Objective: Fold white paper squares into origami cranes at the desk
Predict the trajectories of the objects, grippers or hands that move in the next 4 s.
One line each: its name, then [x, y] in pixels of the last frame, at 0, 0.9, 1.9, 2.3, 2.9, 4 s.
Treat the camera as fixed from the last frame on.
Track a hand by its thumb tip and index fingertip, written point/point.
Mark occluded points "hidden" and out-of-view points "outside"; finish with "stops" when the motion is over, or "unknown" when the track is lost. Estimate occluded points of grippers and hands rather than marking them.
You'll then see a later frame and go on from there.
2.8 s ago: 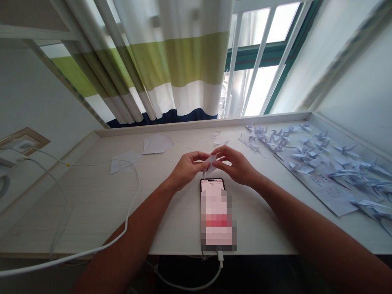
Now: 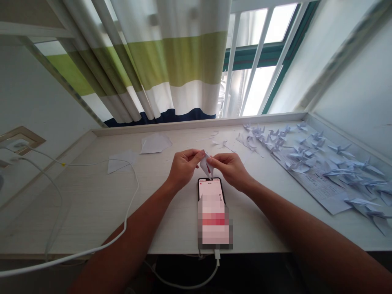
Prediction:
left hand: [207, 151]/[208, 156] [196, 142]/[207, 147] [205, 154]/[210, 147] [207, 156]/[210, 149] [206, 154]/[208, 148] [206, 153]/[204, 144]

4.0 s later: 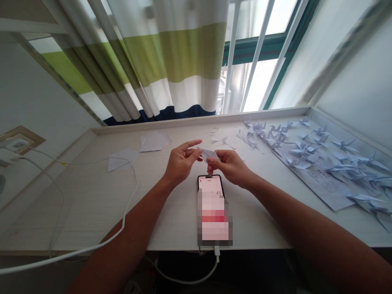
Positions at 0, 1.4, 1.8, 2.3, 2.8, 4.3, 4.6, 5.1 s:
left hand: [205, 150]/[203, 140] [199, 144]/[196, 142] [201, 147]/[201, 145] [202, 146]/[199, 139] [201, 146]/[201, 140] [202, 149]/[199, 149] [201, 157]/[200, 155] [205, 163]/[207, 165]
right hand: [205, 158]/[206, 164] [213, 152]/[208, 145] [209, 153]/[207, 155] [209, 151]/[208, 158] [209, 156]/[205, 147] [210, 158]/[205, 154] [208, 161]/[204, 161] [207, 162]/[205, 165]

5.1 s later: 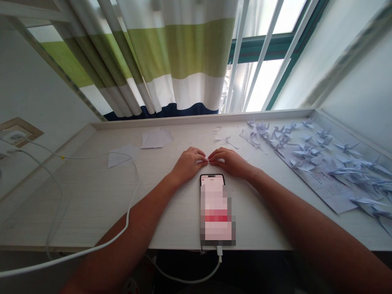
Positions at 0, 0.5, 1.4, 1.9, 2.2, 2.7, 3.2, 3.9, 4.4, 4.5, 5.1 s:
left hand: [208, 162]/[209, 164] [206, 159]/[207, 159] [198, 156]/[204, 159] [203, 162]/[207, 161] [206, 164]/[208, 164] stops
right hand: [210, 161]/[207, 164] [210, 157]/[209, 158] [211, 161]/[207, 161] [208, 170]/[203, 166] [214, 161]/[207, 161] [209, 164]/[207, 166] stops

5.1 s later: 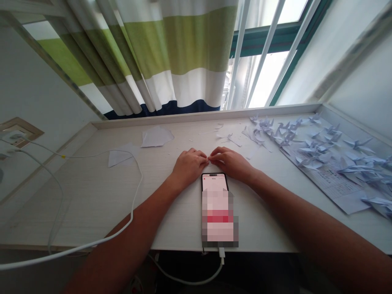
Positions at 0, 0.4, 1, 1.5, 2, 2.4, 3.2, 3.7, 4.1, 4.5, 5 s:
left hand: [208, 160]/[208, 164] [207, 166]/[207, 165] [203, 167]/[205, 163] [206, 170]/[211, 169] [202, 162]/[207, 159] [205, 160]/[210, 159] [205, 159]/[207, 160] [206, 158]/[208, 160] [210, 153]/[208, 154] [210, 154]/[209, 153] [213, 153]/[210, 149]
right hand: [212, 160]/[207, 163] [211, 160]/[208, 162] [211, 158]/[211, 161] [211, 159]/[211, 160] [212, 159]/[211, 158] [213, 156]/[212, 158] [211, 158]/[210, 160] [212, 158]/[209, 159] [210, 154]/[208, 154] [209, 153]/[208, 154] [212, 150]/[211, 151]

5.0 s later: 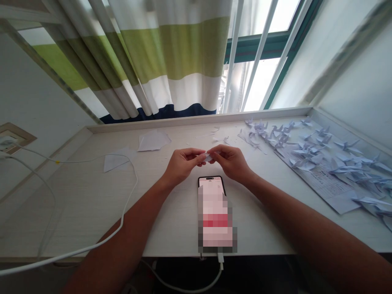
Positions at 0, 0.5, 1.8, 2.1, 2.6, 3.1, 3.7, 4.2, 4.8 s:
left hand: [209, 156]/[207, 152] [207, 157]/[207, 152] [205, 153]/[204, 157] [207, 157]/[208, 155] [207, 152]/[206, 149] [211, 159]/[211, 156] [210, 161]/[209, 157] [212, 162]/[208, 162] [212, 163]/[207, 165]
right hand: [208, 153]/[207, 154] [206, 155]/[206, 151] [207, 162]/[200, 154] [208, 161]/[203, 159] [207, 154]/[206, 155] [209, 155]/[210, 156] [207, 159]/[207, 160] [207, 161]/[207, 163] [209, 163]/[208, 164]

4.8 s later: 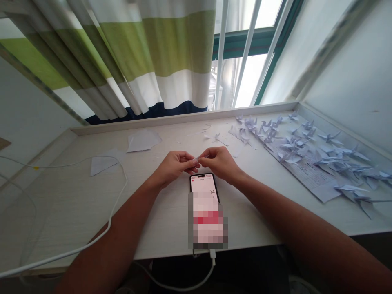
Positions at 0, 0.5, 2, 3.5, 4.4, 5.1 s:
partly folded white paper crane: [197, 162] [193, 157] [196, 150] [199, 148] [199, 144] [199, 143]
left hand: [203, 160]/[198, 163] [200, 159]/[201, 153] [194, 152]/[196, 151] [199, 150]/[197, 147] [200, 151]/[198, 152] [203, 153]/[201, 150]
right hand: [199, 161]/[199, 161] [199, 151]/[202, 154] [200, 151]/[198, 147] [201, 152]/[198, 149] [201, 148]/[200, 149] [200, 148]/[199, 147]

